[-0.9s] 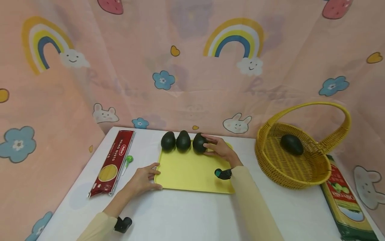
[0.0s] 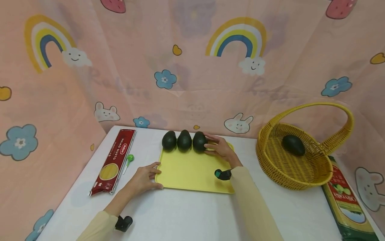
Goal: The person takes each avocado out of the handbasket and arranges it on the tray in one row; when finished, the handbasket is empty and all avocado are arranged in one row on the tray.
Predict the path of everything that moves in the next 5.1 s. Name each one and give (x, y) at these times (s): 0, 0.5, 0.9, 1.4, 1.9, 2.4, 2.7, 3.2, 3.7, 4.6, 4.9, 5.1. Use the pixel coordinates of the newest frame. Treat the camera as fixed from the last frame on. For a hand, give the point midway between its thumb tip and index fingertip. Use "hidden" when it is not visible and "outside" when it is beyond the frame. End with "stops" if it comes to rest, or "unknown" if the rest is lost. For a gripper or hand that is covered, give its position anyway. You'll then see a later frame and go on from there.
dark green avocado: (294, 145) (294, 145) (294, 145) (294, 145) (294, 145) (294, 145) (294, 145) (291, 145) (275, 142) (274, 144) (278, 147) (281, 149)
right hand: (210, 139) (211, 139) (218, 139) (232, 145) (264, 158) (305, 151) (307, 149) (303, 142) (284, 139) (282, 141) (287, 144) (290, 146)

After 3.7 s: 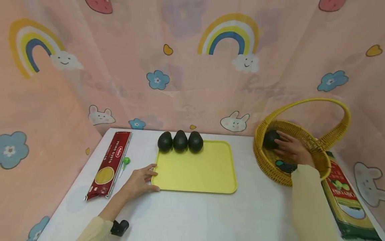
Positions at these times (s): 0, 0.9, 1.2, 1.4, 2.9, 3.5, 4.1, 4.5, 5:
dark green avocado: (272, 139) (271, 142) (275, 145) (278, 147) (281, 153) (267, 152) (246, 149) (223, 147) (215, 143)
right hand: (280, 136) (278, 139) (284, 142) (287, 144) (292, 152) (278, 153) (254, 148) (231, 145) (221, 140)

